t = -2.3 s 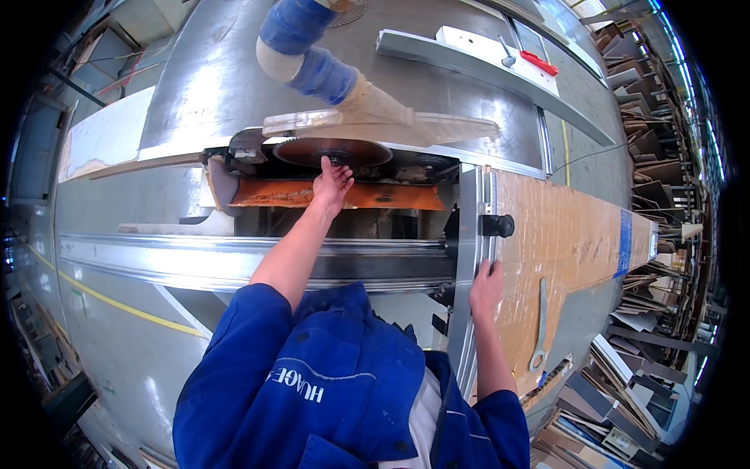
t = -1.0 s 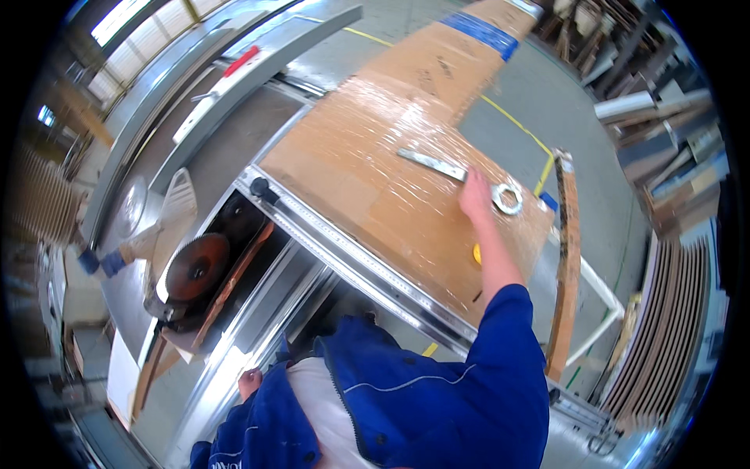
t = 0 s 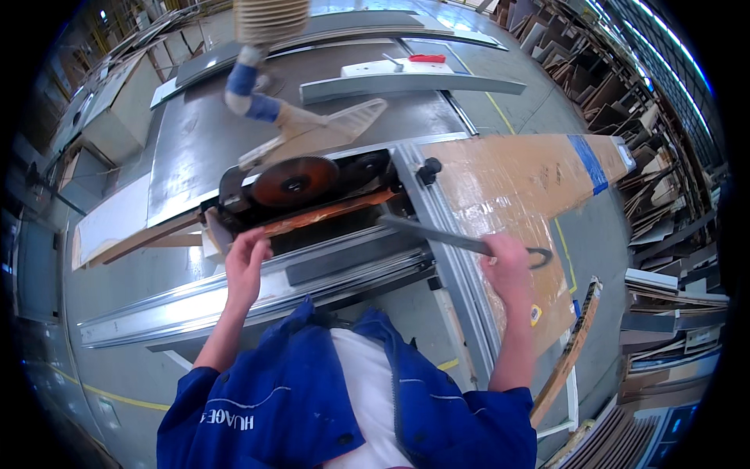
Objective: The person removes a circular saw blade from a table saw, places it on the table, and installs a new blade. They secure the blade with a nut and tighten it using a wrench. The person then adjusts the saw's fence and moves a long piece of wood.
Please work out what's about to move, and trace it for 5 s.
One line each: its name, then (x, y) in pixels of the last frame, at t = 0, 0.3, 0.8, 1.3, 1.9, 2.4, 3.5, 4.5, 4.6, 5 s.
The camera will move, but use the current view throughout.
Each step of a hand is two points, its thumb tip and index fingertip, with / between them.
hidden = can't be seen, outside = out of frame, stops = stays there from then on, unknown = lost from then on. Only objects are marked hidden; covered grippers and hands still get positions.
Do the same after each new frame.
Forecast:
large metal ring wrench: (464, 243) (311, 278) (265, 235) (263, 202) (255, 198) (255, 203) (266, 189) (256, 201) (256, 205) (263, 202)
left hand: (262, 243)/(266, 234) (266, 302)/(268, 289) (224, 266)/(222, 263) (223, 203)/(220, 201) (220, 196)/(216, 197) (212, 207)/(214, 205) (242, 170)/(235, 169) (214, 204)/(212, 202) (219, 214)/(212, 212) (228, 221)/(220, 223)
right hand: (490, 256)/(486, 242) (339, 276)/(327, 271) (311, 213)/(318, 197) (313, 194)/(293, 199) (311, 190)/(292, 186) (313, 192)/(294, 190) (313, 192)/(289, 191) (312, 191)/(290, 186) (311, 190)/(290, 188) (343, 205)/(342, 199)

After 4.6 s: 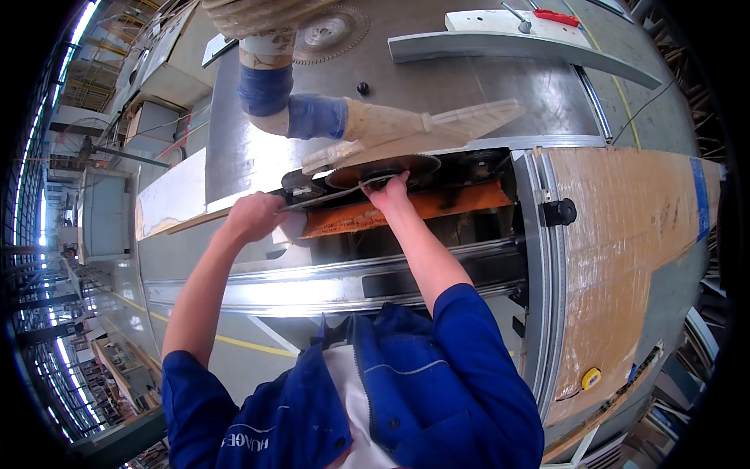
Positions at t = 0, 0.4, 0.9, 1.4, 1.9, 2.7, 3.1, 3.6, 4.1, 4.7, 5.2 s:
large metal ring wrench: (333, 195) (342, 196) stops
left hand: (284, 216)/(277, 210) (297, 221)/(289, 217) (295, 221)/(291, 218) (295, 226)/(286, 223) (294, 226)/(290, 221) (291, 229)/(287, 226) (294, 225)/(289, 221) (294, 230)/(290, 226) (298, 220)/(298, 214) (295, 218)/(292, 219) (297, 218)/(291, 219)
right hand: (405, 168)/(378, 161) (442, 215)/(442, 205) (542, 274)/(573, 255) (542, 275)/(573, 259) (543, 274)/(573, 258) (539, 281)/(571, 266) (540, 275)/(572, 261) (544, 282)/(573, 266) (541, 272)/(573, 259) stops

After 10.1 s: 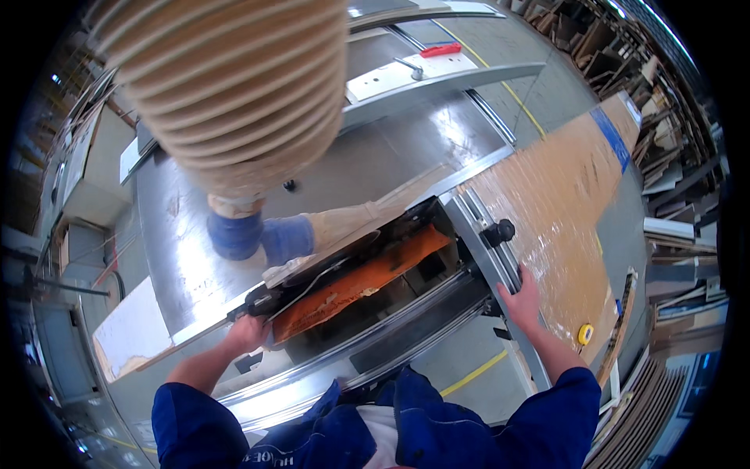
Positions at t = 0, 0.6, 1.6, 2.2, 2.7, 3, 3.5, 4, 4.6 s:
large metal ring wrench: (300, 294) (299, 295) (407, 318) (569, 271) (558, 283) stops
orange hinged blade cover: (361, 283) (361, 283) (361, 283) (361, 283) (353, 281) (353, 282) (346, 264) stops
left hand: (269, 324)/(265, 325) (263, 331)/(260, 325) (366, 374)/(352, 377) (458, 339)/(452, 335) (344, 291)/(344, 292) (337, 290)/(338, 288) (347, 280)/(348, 277) (345, 249)/(326, 259) (353, 267)/(342, 270)
right hand: (501, 287)/(523, 264) (500, 289)/(521, 266) (503, 280)/(516, 259) (541, 290)/(536, 262) (554, 312)/(558, 309) (553, 321)/(557, 324) (548, 318)/(560, 309) stops

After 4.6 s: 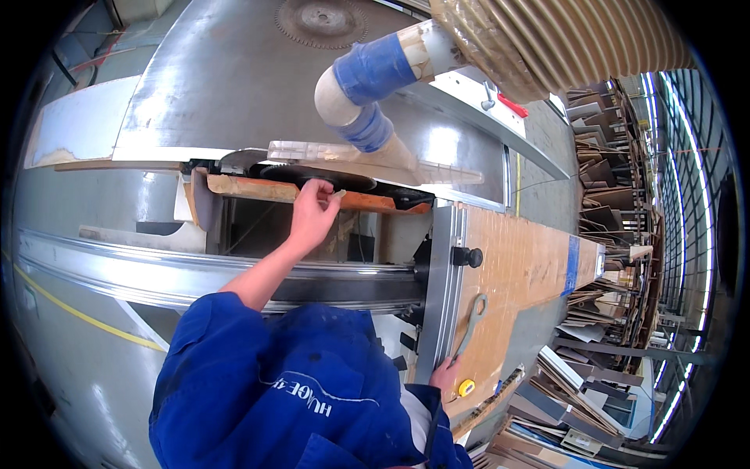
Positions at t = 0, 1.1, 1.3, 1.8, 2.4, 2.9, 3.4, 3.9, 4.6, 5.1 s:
large metal ring wrench: (470, 328) (472, 328) (472, 338) (459, 353) (459, 353) (462, 352) (456, 340) (443, 352) (457, 328) (456, 326)
locking pin with black knob: hidden hidden (276, 18) (372, 306) (439, 394) (426, 382) (408, 379) (436, 376) (434, 371) (435, 369)
left hand: (340, 197)/(328, 192) (319, 20)/(318, 13) (268, 4)/(270, 12) (388, 305)/(383, 302) (410, 398)/(418, 384) (424, 381)/(430, 358) (423, 363)/(413, 351) (400, 362)/(388, 360) (433, 333)/(438, 314) (428, 333)/(435, 316)
right hand: (449, 357)/(459, 356) (437, 346)/(449, 346) (434, 350)/(449, 351) (416, 348)/(440, 336) (434, 397)/(429, 392) (423, 385)/(427, 380) (405, 387)/(411, 378) (433, 379)/(439, 375) (428, 375)/(433, 373) (429, 374)/(431, 374)

